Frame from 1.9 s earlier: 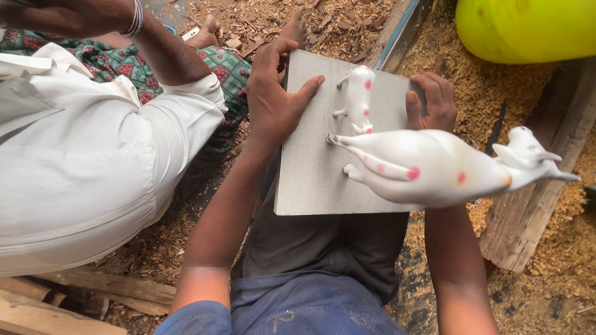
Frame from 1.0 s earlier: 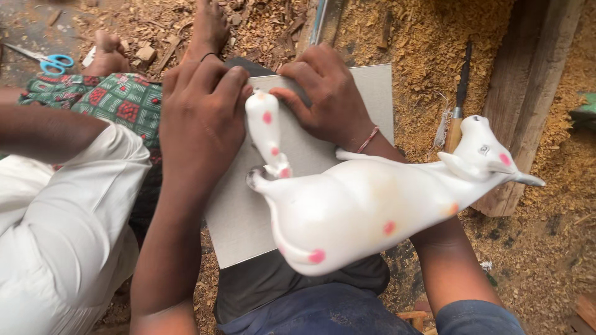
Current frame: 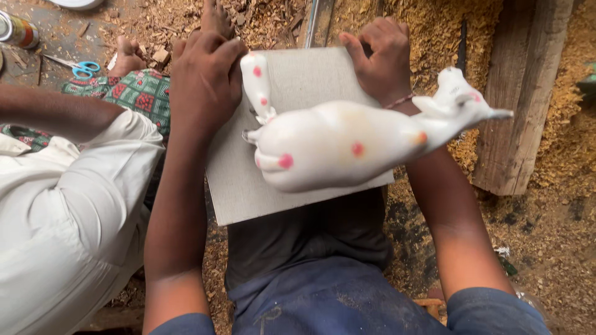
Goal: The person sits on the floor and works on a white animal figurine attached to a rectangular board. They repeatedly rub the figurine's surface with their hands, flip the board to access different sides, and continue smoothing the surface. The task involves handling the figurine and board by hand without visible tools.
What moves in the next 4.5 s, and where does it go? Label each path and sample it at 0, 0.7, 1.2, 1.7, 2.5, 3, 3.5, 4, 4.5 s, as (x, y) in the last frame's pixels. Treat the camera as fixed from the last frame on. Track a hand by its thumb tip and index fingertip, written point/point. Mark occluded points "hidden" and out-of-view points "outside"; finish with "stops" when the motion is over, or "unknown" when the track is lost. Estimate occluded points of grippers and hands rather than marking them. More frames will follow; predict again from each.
grey board with attached white cow and calf figurines: (298, 135) (303, 142) (311, 147) (306, 155) (287, 150) (296, 143) (303, 138) (281, 164) (268, 176)
left hand: (239, 61)/(241, 51) (229, 92)/(214, 57) (220, 146)/(186, 106) (230, 155)/(185, 114) (239, 286)/(213, 273) (225, 283)/(219, 286) (232, 272)/(218, 279) (242, 266)/(231, 252) (241, 259)/(241, 256)
right hand: (342, 36)/(363, 51) (393, 128)/(379, 116) (388, 134)/(382, 117) (384, 151)/(387, 123) (374, 131)/(367, 118) (386, 128)/(377, 117) (405, 115)/(392, 106) (344, 191)/(366, 154) (302, 228)/(315, 206)

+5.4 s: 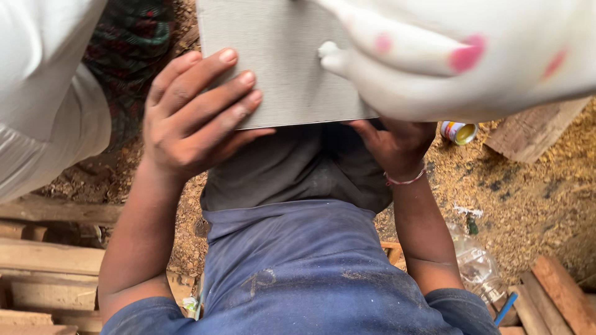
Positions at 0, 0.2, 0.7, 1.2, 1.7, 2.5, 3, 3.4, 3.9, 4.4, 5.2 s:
grey board with attached white cow and calf figurines: (326, 51) (328, 52) (317, 47) (316, 49) (322, 38) (318, 37) (341, 32) (332, 30) (353, 13) (356, 13) (383, 17)
left hand: (265, 125)/(259, 94) (269, 125)/(258, 95) (285, 123)/(268, 81) (279, 123)/(267, 83) (281, 125)/(267, 78) (271, 120)/(256, 85) (282, 119)/(270, 76) (269, 115)/(266, 75) (211, 126)/(245, 101) (194, 61)/(177, 4) outside
right hand: (346, 121)/(368, 91) (357, 123)/(387, 93) (332, 117)/(356, 92) (349, 115)/(358, 103) (379, 110)/(430, 75) (409, 118)/(431, 86) (394, 125)/(439, 83) (410, 113)/(432, 83) (441, 101)/(450, 74) (458, 74)/(474, 33) (492, 96)/(488, 63)

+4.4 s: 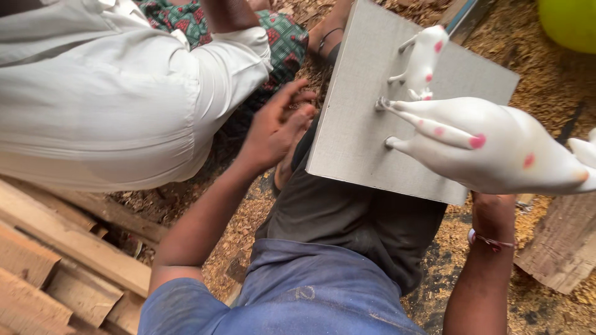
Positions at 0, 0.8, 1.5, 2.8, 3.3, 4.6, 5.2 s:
grey board with attached white cow and calf figurines: (408, 112) (428, 111) outside outside (585, 107) (563, 108) (553, 111)
left hand: (309, 112)/(308, 84) (344, 69)/(358, 76) (439, 56)/(449, 49) (510, 153)/(497, 112) (438, 153)/(460, 133) (426, 173)/(428, 129) (414, 148)/(431, 141)
right hand: (481, 160)/(492, 137) (507, 175)/(504, 156) outside outside outside (573, 184)/(563, 172) (560, 187)/(556, 174)

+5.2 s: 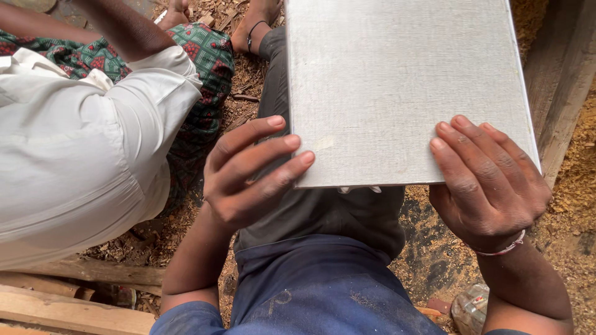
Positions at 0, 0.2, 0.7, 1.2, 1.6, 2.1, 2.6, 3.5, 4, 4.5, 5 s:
grey board with attached white cow and calf figurines: (405, 88) (410, 97) (411, 96) (400, 86) (365, 91) (360, 96) (361, 86) (398, 83) (392, 83) (390, 79) (389, 76)
left hand: (301, 162)/(306, 155) (307, 158)/(310, 155) (298, 131)/(294, 127) (284, 162)/(268, 126) (272, 160)/(250, 116) (249, 103)/(253, 79) (283, 93)/(266, 55) (343, 132)/(296, 88) (352, 140)/(301, 83) (351, 138)/(302, 81) (349, 142)/(299, 83)
right hand: (444, 149)/(432, 142) (444, 149)/(434, 148) (445, 151)/(496, 166) (448, 149)/(504, 99) (433, 167)/(472, 127) (486, 143)/(456, 110) (486, 121)/(439, 129) (520, 105)/(477, 106) (523, 81)/(473, 93) (524, 80)/(477, 103) (535, 46)/(470, 61)

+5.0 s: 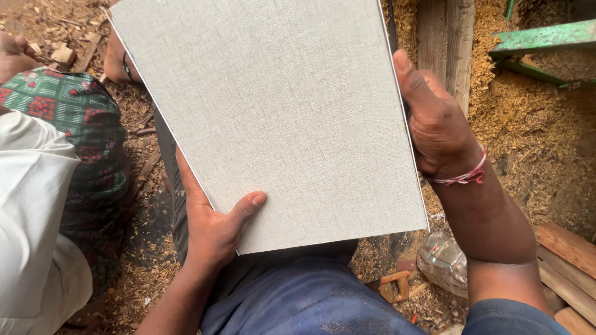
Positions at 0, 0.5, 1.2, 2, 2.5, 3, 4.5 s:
grey board with attached white cow and calf figurines: (279, 116) (283, 118) (286, 116) (292, 111) (307, 115) (306, 124) (289, 125)
left hand: (263, 196)/(186, 141) (266, 199)/(187, 142) (267, 198)/(190, 144) (267, 198)/(194, 141) (231, 180)/(202, 141) (234, 179)/(202, 141) (220, 166)/(200, 135)
right hand: (409, 61)/(356, 78) (397, 14)/(342, 39) outside/(328, 17) outside outside/(351, 15) (414, 59)/(370, 48) (435, 205)/(408, 144)

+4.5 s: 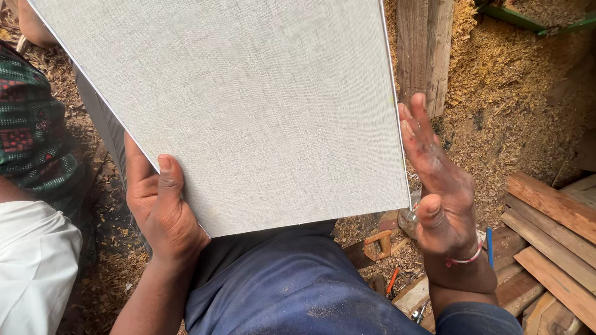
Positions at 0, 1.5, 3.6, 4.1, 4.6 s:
grey board with attached white cow and calf figurines: (251, 102) (244, 84) (240, 77) (253, 75) (269, 76)
left hand: (169, 158)/(141, 116) (176, 150)/(149, 106) (181, 148)/(132, 102) (183, 146)/(145, 102) (192, 142)/(149, 96)
right hand: (433, 203)/(400, 121) (386, 201)/(403, 180) unknown

